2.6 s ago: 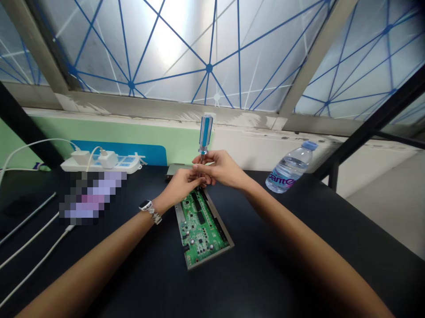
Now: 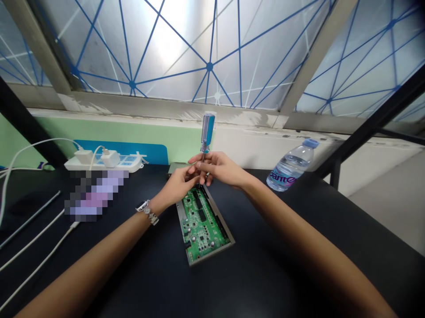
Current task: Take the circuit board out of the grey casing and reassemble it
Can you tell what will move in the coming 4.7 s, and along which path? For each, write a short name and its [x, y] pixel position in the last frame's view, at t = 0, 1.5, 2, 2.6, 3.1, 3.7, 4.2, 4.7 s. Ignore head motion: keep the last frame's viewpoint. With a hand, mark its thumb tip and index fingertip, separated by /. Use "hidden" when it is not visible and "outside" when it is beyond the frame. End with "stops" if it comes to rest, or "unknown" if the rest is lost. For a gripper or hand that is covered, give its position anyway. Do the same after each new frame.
blue-handled screwdriver: [205, 148] [214, 139] [253, 180] [250, 186] [249, 187] [246, 188] [258, 188] [252, 189]
small screw: hidden [202, 183] [203, 198] [199, 204] [198, 203] [197, 201] hidden hidden
left hand: [206, 176]/[201, 183] [190, 183]/[191, 183] [193, 208]/[195, 205] [195, 205]/[198, 206] [192, 205]/[195, 208] [192, 203]/[194, 205] [158, 196]/[159, 200] unknown
right hand: [194, 166]/[190, 164] [206, 157]/[206, 157] [232, 185]/[242, 184] [229, 190]/[239, 189] [230, 189]/[240, 188] [227, 192]/[236, 189] [233, 188]/[246, 187] [229, 192]/[240, 190]

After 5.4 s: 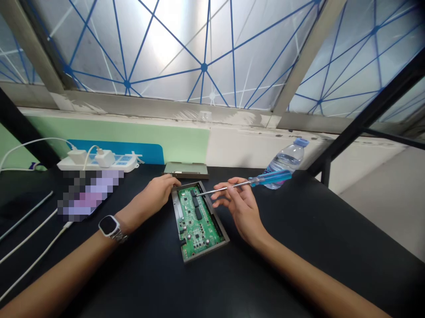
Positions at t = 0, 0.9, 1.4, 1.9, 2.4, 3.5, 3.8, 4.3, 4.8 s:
blue-handled screwdriver: [250, 183] [200, 138] [198, 147] stops
left hand: [172, 185]/[181, 187] [198, 179]/[204, 178] [195, 183]/[199, 182] [195, 184]/[197, 185] [197, 180]/[201, 179] [187, 186]/[196, 185] stops
right hand: [229, 185]/[233, 183] [194, 154]/[195, 159] [190, 159]/[192, 164] [191, 161]/[189, 165] [189, 162]/[188, 162] [189, 153]/[193, 154] [190, 153]/[194, 154] [190, 152]/[197, 149] [191, 151]/[196, 153]

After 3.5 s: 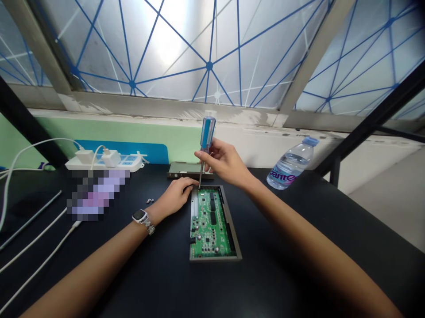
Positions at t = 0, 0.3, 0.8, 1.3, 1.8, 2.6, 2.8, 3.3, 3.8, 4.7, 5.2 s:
left hand: [192, 186]/[201, 186] [191, 187]/[201, 185] [191, 187]/[200, 186] [191, 187]/[200, 186] [191, 187]/[200, 186] [199, 182]/[205, 177] [201, 179]/[206, 180] [202, 178]/[204, 180] [207, 176]/[204, 185] [210, 178]/[206, 184] [203, 179]/[201, 177]
right hand: [196, 154]/[200, 154] [197, 154]/[201, 154] [197, 153]/[204, 149] [198, 151]/[202, 153] [200, 149]/[206, 156] [199, 150]/[195, 150] [196, 154]/[194, 156] [196, 167]/[202, 170] [193, 168]/[196, 174] [194, 168]/[197, 170] [199, 169]/[199, 166]

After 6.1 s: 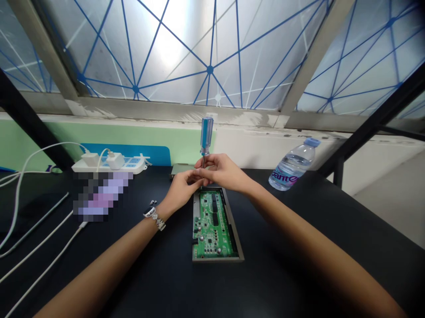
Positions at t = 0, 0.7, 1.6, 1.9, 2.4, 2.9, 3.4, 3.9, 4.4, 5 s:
blue-handled screwdriver: [205, 150] [219, 147] [254, 185] [255, 186] [254, 187] [247, 188] [244, 189] [242, 190] stops
small screw: hidden [202, 189] [206, 205] [207, 202] [205, 202] [203, 202] hidden hidden hidden hidden
left hand: [208, 180]/[207, 181] [193, 188]/[193, 188] [203, 208]/[204, 209] [203, 206]/[205, 204] [200, 205]/[202, 207] [200, 205]/[202, 206] [171, 195]/[174, 198] [150, 202]/[157, 202] [153, 207]/[161, 201] [159, 203]/[162, 205]
right hand: [196, 173]/[198, 170] [212, 163]/[211, 163] [235, 190]/[248, 190] [236, 191]/[248, 190] [236, 191]/[246, 189] [232, 187]/[233, 191] [237, 183]/[237, 189] [235, 185]/[235, 192] [232, 188]/[233, 196] [231, 188]/[232, 196]

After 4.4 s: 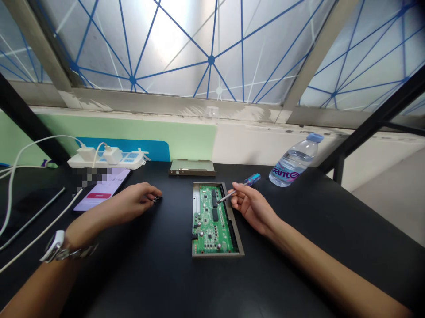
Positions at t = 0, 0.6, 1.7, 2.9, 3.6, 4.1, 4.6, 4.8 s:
blue-handled screwdriver: [242, 187] [244, 187] [228, 178] stops
green circuit board: [214, 220] [214, 220] [214, 220] [213, 215] [207, 220] [214, 197] [208, 204] [210, 202]
grey metal casing tray: [216, 220] [216, 220] [216, 217] [217, 217] [215, 219] [222, 229] stops
left hand: [152, 203]/[160, 197] [158, 199]/[161, 200] [209, 179]/[211, 183] [199, 168]/[202, 179] [198, 168]/[203, 180] [199, 168]/[202, 165] [207, 178]/[203, 167] [208, 180]/[202, 165]
right hand: [233, 184]/[233, 191] [232, 184]/[233, 192] [235, 201]/[244, 209] [213, 199]/[222, 208] [206, 203]/[213, 210] [211, 184]/[220, 197] [208, 194]/[218, 203] [209, 203]/[220, 210]

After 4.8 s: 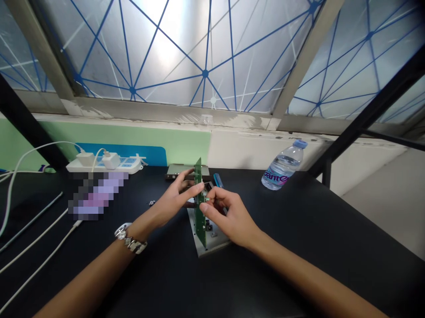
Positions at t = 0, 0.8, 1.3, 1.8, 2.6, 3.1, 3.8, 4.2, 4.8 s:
green circuit board: [201, 203] [203, 198] [207, 203] [204, 198] [200, 190] [196, 197] [204, 198] [205, 190] [208, 194]
left hand: [201, 183]/[196, 169] [191, 186]/[193, 175] [199, 189]/[198, 180] [195, 193]/[173, 153] [183, 187]/[183, 184] [195, 194]/[197, 195] [194, 189]/[195, 187] [195, 185]/[189, 194] [188, 190]/[191, 186]
right hand: [202, 205]/[212, 211] [214, 193]/[208, 204] [207, 203]/[197, 201] unknown

